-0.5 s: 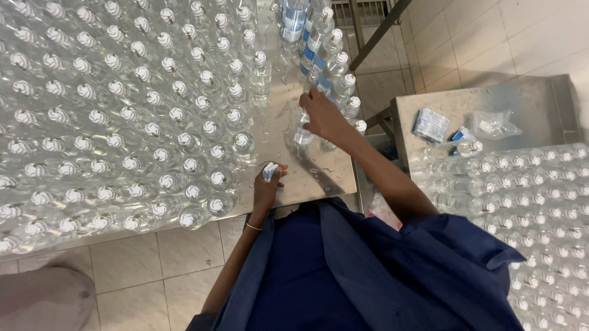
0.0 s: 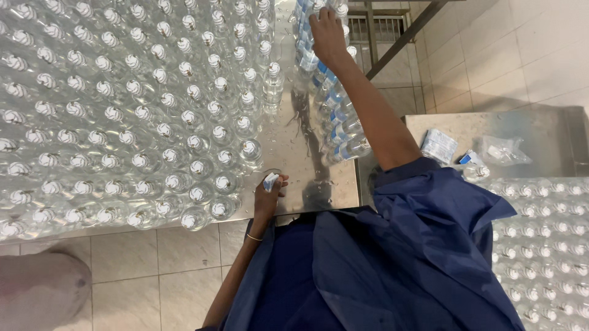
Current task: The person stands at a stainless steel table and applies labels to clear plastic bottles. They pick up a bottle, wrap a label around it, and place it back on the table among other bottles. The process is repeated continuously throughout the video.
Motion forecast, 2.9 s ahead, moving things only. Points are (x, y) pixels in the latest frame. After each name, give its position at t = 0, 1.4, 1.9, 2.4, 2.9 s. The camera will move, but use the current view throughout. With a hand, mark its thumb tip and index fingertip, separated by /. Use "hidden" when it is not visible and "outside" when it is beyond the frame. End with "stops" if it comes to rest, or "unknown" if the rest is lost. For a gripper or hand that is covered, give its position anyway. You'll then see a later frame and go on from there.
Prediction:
bunch of blue and white labels: (271, 182) (292, 200) (296, 197) (288, 194) (283, 167)
single blue and white label: hidden hidden hidden (307, 184) (316, 159)
left hand: (280, 178)/(284, 177) (301, 184)/(308, 183) (300, 177)/(309, 180) (290, 176)/(302, 176) (297, 154)/(295, 146)
right hand: (315, 45)/(315, 20) (302, 192)/(303, 173) (302, 189)/(304, 172) (311, 175)/(312, 167) (324, 156)/(327, 144)

